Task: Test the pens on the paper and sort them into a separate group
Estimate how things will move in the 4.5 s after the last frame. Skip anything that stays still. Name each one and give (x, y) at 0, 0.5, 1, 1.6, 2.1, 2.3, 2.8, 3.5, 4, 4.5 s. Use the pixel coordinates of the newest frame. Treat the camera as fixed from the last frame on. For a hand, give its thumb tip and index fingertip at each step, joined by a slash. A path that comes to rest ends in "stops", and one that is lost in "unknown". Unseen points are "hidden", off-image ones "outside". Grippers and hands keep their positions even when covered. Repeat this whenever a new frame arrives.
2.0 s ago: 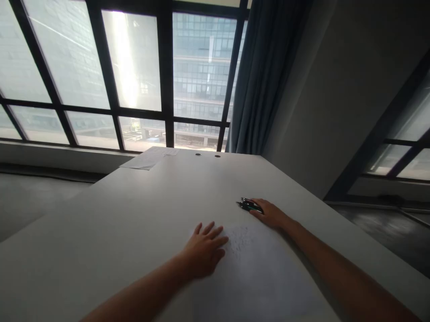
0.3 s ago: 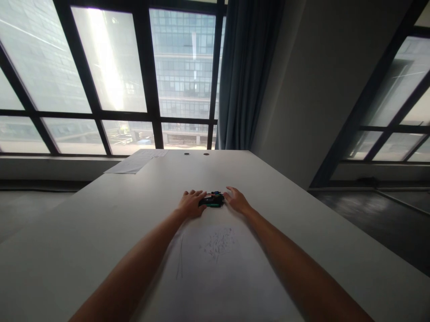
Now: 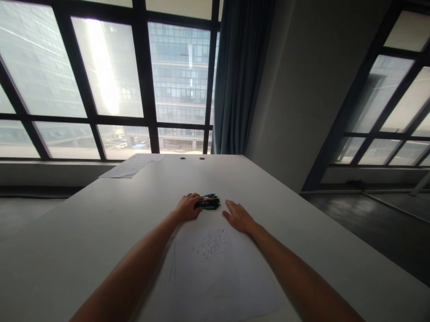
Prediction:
scribbled sheet of white paper: (215, 271) (215, 271) (215, 271) (215, 271) (215, 271) (204, 260) (212, 255) (206, 255) (199, 263) (205, 256)
left hand: (201, 209)/(205, 198) (203, 209)/(211, 197) (191, 201)/(186, 194) (202, 211)/(202, 201) (189, 210)/(184, 200) (197, 229)/(191, 210) (199, 225)/(193, 220) (191, 223)/(191, 213) (193, 225)/(187, 220) (191, 221)/(190, 222)
right hand: (222, 212)/(223, 202) (206, 204)/(207, 194) (212, 208)/(213, 196) (213, 210)/(212, 200) (214, 210)/(215, 197) (217, 208)/(217, 199) (221, 204)/(220, 204) (217, 213)/(217, 214) (220, 209)/(219, 212) (219, 206)/(219, 209)

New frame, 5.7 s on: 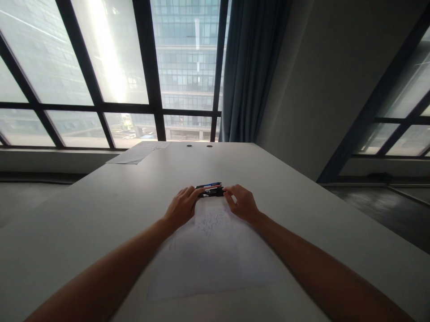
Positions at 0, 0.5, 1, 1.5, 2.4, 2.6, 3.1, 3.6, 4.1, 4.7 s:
green and black pen: (210, 194) (207, 203) (210, 199) (212, 200) (213, 199) (215, 198) (216, 199) (211, 199) (202, 206) (199, 206)
left hand: (199, 197)/(205, 191) (208, 209)/(211, 200) (207, 203)/(206, 197) (209, 205)/(207, 198) (202, 201)/(202, 202) (202, 200)/(202, 198) (206, 205)/(207, 200) (199, 197)/(200, 192) (212, 208)/(208, 205) (207, 207)/(205, 205)
right hand: (225, 193)/(222, 191) (214, 206)/(210, 203) (226, 194)/(227, 204) (227, 195)/(231, 206) (230, 189)/(235, 203) (232, 187)/(238, 201) (233, 187)/(238, 201) (227, 190)/(234, 204) (215, 198)/(222, 211) (211, 208)/(212, 199)

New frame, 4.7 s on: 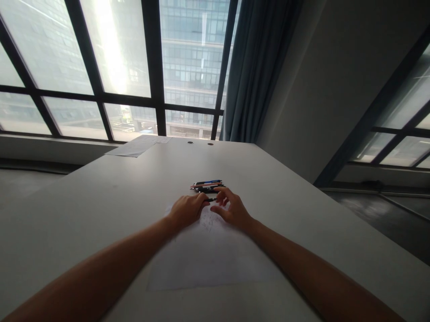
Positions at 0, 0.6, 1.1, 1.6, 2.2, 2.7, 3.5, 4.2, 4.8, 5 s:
green and black pen: (200, 201) (199, 202) (198, 202) (198, 202) (196, 201) (191, 200) (190, 206) (191, 203) (189, 204) (186, 203)
left hand: (207, 203)/(205, 201) (207, 203)/(205, 202) (207, 203)/(205, 202) (207, 203)/(206, 202) (207, 202)/(213, 195) (206, 204)/(210, 201) (209, 213)/(207, 211) (210, 206)/(210, 205) (207, 204)/(208, 202) (204, 204)/(209, 203)
right hand: (212, 204)/(212, 195) (216, 199)/(216, 202) (214, 202)/(215, 200) (217, 202)/(216, 202) (220, 202)/(219, 201) (224, 194)/(220, 193) (233, 198)/(228, 197) (214, 205)/(214, 204) (221, 202)/(221, 205) (222, 202)/(222, 205)

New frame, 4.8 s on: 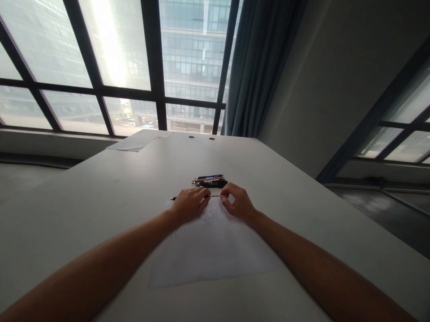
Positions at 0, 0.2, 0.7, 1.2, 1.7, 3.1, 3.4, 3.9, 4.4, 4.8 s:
thin pen ink refill: (211, 196) (211, 196) (216, 200) (208, 200) (207, 200) (207, 200) (208, 200) (209, 200) (211, 201) (219, 194)
left hand: (209, 198)/(210, 197) (206, 198)/(211, 197) (209, 200)/(209, 202) (215, 204)/(214, 197) (212, 201)/(213, 201) (210, 203)/(213, 200) (209, 201)/(212, 201) (209, 202)/(211, 202) (214, 202)/(211, 204) (210, 197)/(211, 197)
right hand: (223, 196)/(222, 199) (224, 197)/(223, 199) (229, 201)/(230, 204) (227, 199)/(228, 202) (225, 201)/(225, 202) (236, 189)/(233, 188) (235, 192)/(230, 191) (238, 192)/(232, 189) (217, 203)/(215, 202) (231, 194)/(229, 195)

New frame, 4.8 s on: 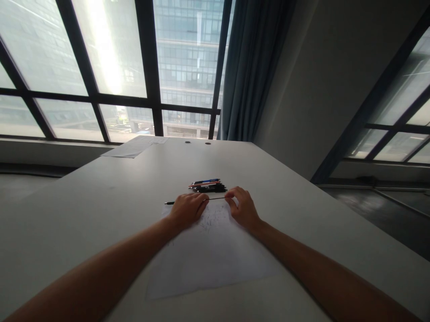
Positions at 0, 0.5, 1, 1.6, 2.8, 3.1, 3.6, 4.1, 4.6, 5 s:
green and black pen: (185, 201) (184, 201) (184, 202) (184, 203) (199, 206) (199, 206) (200, 207) (193, 197) (194, 199) (198, 192)
thin pen ink refill: (216, 199) (216, 197) (216, 199) (225, 201) (225, 203) (225, 203) (223, 205) (224, 193) (218, 197) hidden
left hand: (207, 202)/(208, 202) (205, 200)/(206, 201) (205, 199)/(205, 200) (201, 201)/(204, 196) (195, 203)/(207, 198) (198, 206)/(210, 203) (208, 210)/(211, 210) (202, 197)/(205, 194) (202, 200)/(207, 199) (198, 197)/(210, 188)
right hand: (228, 198)/(226, 199) (230, 197)/(227, 198) (228, 197)/(227, 200) (231, 201)/(231, 204) (247, 188)/(241, 188) (229, 199)/(228, 199) (228, 204)/(227, 206) (234, 193)/(231, 195) (229, 196)/(225, 199) (231, 195)/(227, 190)

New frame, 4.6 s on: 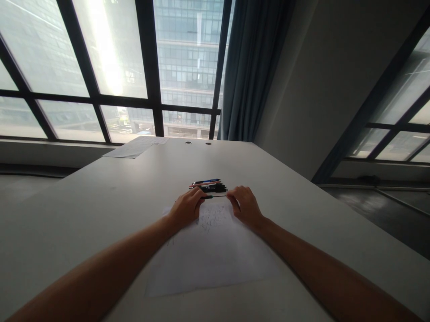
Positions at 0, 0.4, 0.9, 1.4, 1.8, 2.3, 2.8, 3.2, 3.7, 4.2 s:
green and black pen: (194, 199) (199, 192) (199, 199) stops
small metal pen tip: hidden hidden hidden hidden hidden hidden hidden hidden (233, 196) (221, 200)
left hand: (202, 200)/(207, 199) (199, 197)/(210, 188) (205, 201)/(210, 197) (204, 201)/(205, 200) (205, 202)/(206, 201) stops
right hand: (229, 196)/(226, 199) (232, 194)/(227, 190) (229, 198)/(226, 199) (229, 196)/(226, 198) (229, 196)/(227, 199) (226, 197)/(225, 201) (222, 200)/(219, 204) (222, 200)/(218, 196) (233, 196)/(230, 197) (225, 201)/(222, 201)

